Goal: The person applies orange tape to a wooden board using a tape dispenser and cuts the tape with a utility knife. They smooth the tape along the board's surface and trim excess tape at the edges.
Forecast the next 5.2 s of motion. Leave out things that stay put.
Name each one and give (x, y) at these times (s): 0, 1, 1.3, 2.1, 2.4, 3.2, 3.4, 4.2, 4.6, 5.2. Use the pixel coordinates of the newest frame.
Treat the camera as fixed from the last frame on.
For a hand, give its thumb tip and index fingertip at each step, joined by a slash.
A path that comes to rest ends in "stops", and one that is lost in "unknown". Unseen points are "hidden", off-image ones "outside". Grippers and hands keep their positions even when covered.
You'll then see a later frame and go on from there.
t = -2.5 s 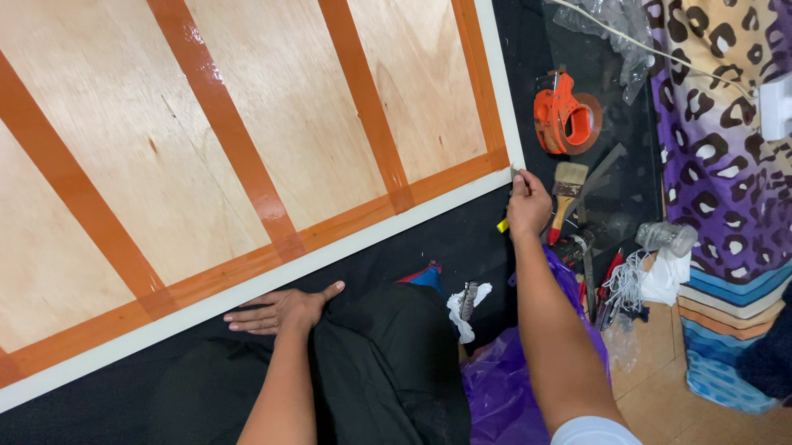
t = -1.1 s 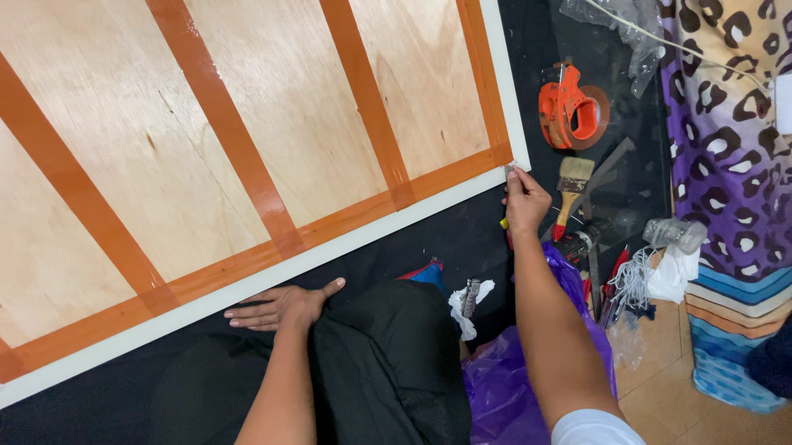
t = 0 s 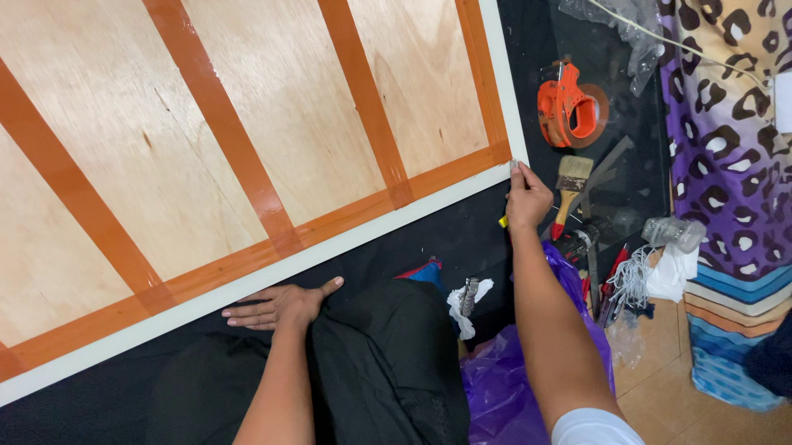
red utility knife: (520, 188) (522, 188) (519, 186) (511, 215) (510, 203) (480, 250) (459, 265) (472, 254) (427, 242) (423, 234)
right hand: (517, 169)/(520, 163) (510, 170)/(518, 167) (507, 163)/(511, 163) (516, 179)/(511, 175) (512, 162)/(522, 168) (468, 204)/(473, 212) (453, 212)/(453, 231) (455, 236)/(462, 245) (416, 226)/(421, 228) (411, 218)/(415, 222)

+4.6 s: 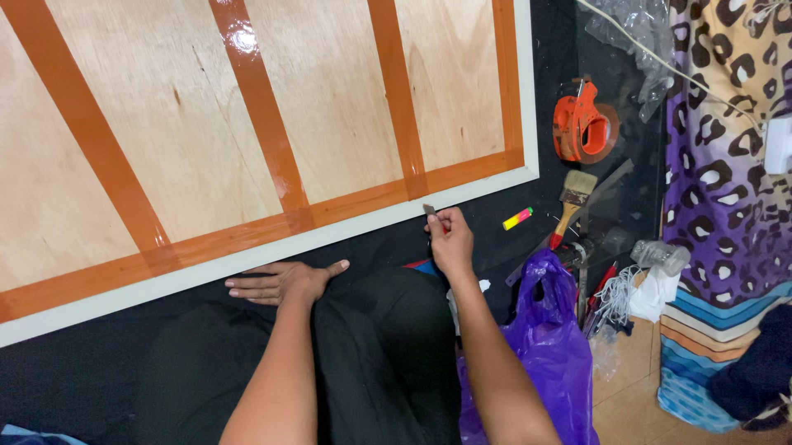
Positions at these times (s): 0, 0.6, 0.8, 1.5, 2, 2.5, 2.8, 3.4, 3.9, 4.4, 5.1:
red utility knife: (439, 235) (436, 227) (435, 227) (430, 230) (467, 216) (489, 202) (462, 239) (407, 247) (414, 235) (330, 270) (301, 259)
left hand: (343, 261)/(240, 269) (344, 261)/(241, 271) (343, 262)/(241, 271) (344, 259)/(241, 269) (345, 262)/(245, 268) (344, 260)/(243, 269) (343, 260)/(243, 269) (342, 259)/(238, 271) (342, 260)/(240, 270) (321, 291)/(236, 266) (136, 301)/(26, 366)
right hand: (431, 217)/(435, 220) (427, 209)/(430, 214) (426, 208)/(430, 213) (415, 216)/(425, 219) (419, 211)/(429, 209) (439, 201)/(447, 197) (447, 190)/(449, 198) (413, 206)/(405, 200) (425, 199)/(426, 188) (315, 232)/(323, 236) (308, 208)/(307, 227)

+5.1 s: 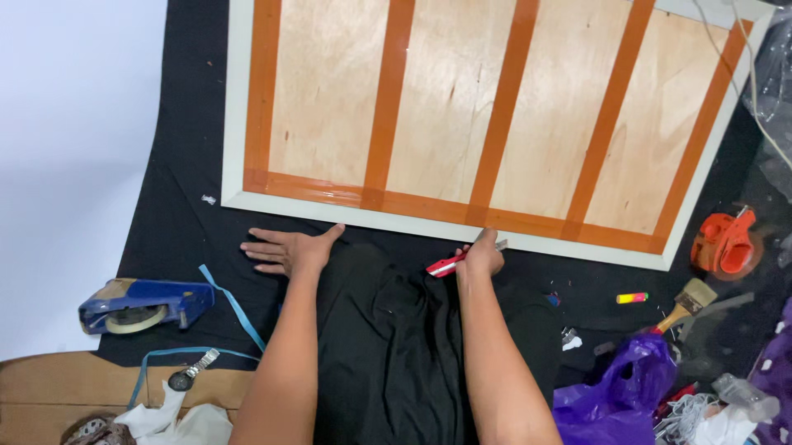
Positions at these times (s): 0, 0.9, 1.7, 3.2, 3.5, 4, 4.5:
red utility knife: (460, 260) (400, 226) (342, 214) (324, 14) outside (493, 196) (567, 364)
left hand: (340, 229)/(249, 235) (344, 234)/(258, 232) (338, 222)/(255, 228) (352, 235)/(273, 232) (355, 234)/(274, 231) (356, 250)/(273, 241) unknown
right hand: (490, 225)/(477, 238) (360, 208)/(379, 212) (312, 214)/(315, 204) (292, 20)/outside outside (486, 182)/(516, 162) (572, 336)/(608, 322)

